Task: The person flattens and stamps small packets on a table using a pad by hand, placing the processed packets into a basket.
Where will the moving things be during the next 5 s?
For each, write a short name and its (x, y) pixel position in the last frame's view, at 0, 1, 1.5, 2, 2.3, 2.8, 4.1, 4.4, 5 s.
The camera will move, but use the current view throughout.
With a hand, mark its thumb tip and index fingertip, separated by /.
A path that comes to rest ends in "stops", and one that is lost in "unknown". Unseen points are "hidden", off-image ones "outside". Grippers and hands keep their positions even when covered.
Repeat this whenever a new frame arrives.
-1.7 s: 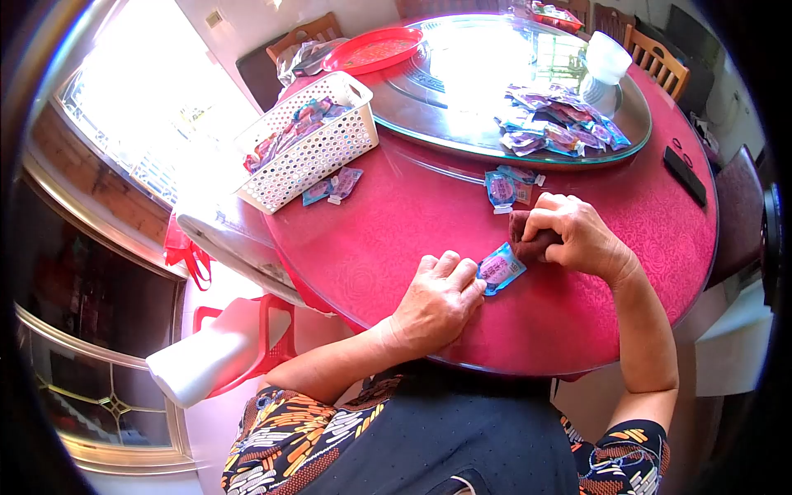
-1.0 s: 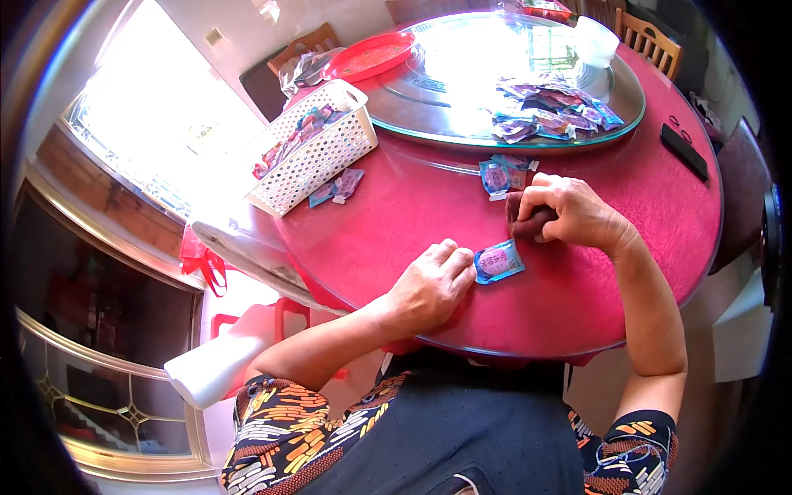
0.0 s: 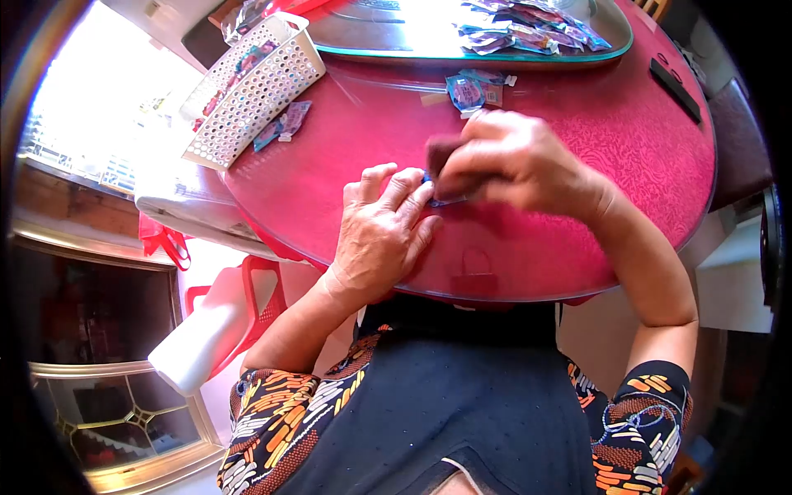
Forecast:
folded brown cloth pad: (453, 167) (461, 185) (470, 136) (497, 151) (487, 147) (459, 158) (460, 158) (488, 116) (524, 121)
small blue and purple jelly packet: (442, 193) (425, 177) (458, 175) (450, 200) (457, 196) (440, 197) (447, 194) (451, 178) (406, 161)
left hand: (433, 222)/(429, 186) (432, 222)/(433, 185) (433, 222)/(435, 188) (448, 231)/(437, 194) (439, 226)/(450, 199) (440, 234)/(445, 207) (446, 236)/(451, 202) (444, 237)/(450, 200) (416, 218)/(406, 180)
right hand: (471, 192)/(453, 176) (484, 191)/(468, 194) (489, 154)/(471, 141) (527, 180)/(491, 158) (511, 173)/(484, 154) (475, 176)/(456, 166) (478, 182)/(458, 165) (504, 123)/(485, 118) (536, 135)/(528, 123)

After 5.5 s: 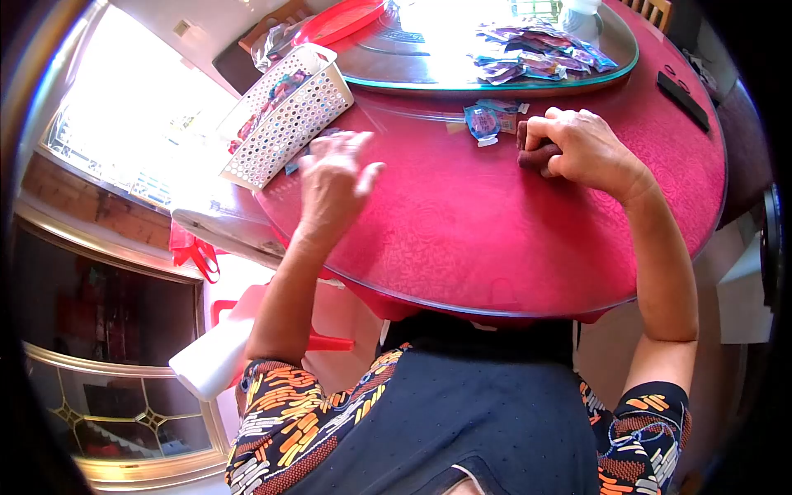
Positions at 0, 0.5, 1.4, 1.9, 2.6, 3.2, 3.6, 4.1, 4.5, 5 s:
folded brown cloth pad: (535, 147) (537, 144) (478, 161) (494, 150) (501, 162) (522, 126) (519, 136) (510, 160) (519, 171) (524, 155)
small blue and purple jelly packet: (373, 165) (330, 150) stops
small blue and purple jelly packet: (483, 123) (481, 133) (488, 202) (489, 197) (500, 193) (496, 193) (491, 196) (481, 200) (484, 200) (472, 189)
left hand: (379, 167)/(366, 133) (492, 203)/(485, 162) (481, 283)/(487, 238) (479, 275)/(490, 236) (472, 210)/(482, 192) (480, 210)/(497, 194) (476, 203)/(478, 182) (468, 229)/(470, 197) (465, 224)/(472, 195) (446, 192)/(448, 188)
right hand: (545, 167)/(537, 148) (551, 163)/(539, 144) (490, 177)/(477, 174) (501, 166)/(492, 155) (515, 171)/(497, 162) (537, 148)/(516, 121) (538, 154)/(513, 131) (518, 171)/(513, 166) (526, 182)/(520, 175) (538, 180)/(522, 156)

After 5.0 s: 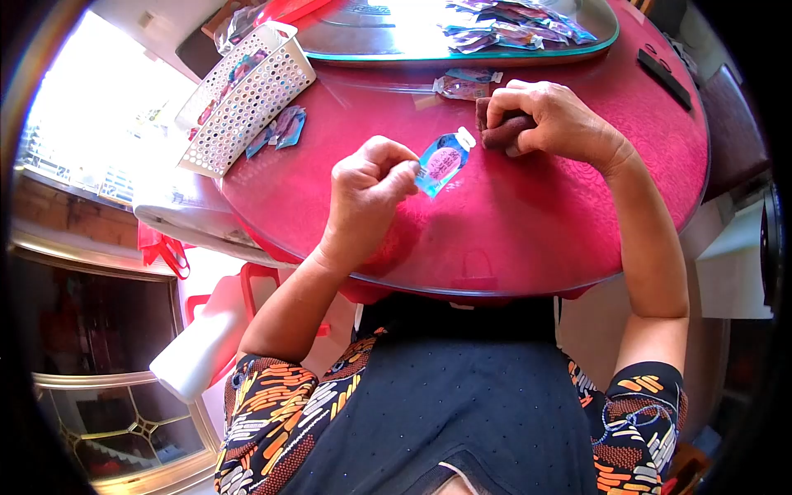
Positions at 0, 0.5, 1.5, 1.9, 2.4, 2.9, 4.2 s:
folded brown cloth pad: (500, 125) (446, 163) (468, 183) (483, 170) (464, 150) (465, 134) (533, 117)
small blue and purple jelly packet: (443, 162) (422, 182) (432, 175) (440, 171) (453, 182) (458, 178) (318, 125)
left hand: (415, 165)/(417, 161) (429, 211)/(430, 180) (437, 214)/(424, 171) (434, 210)/(438, 181) (442, 237)/(444, 201) (450, 251)/(441, 200) (345, 171)/(313, 142)
right hand: (515, 151)/(497, 126) (461, 180)/(448, 171) (495, 190)/(473, 184) (511, 190)/(488, 176) (478, 166)/(466, 161) (478, 155)/(463, 151) (559, 139)/(533, 121)

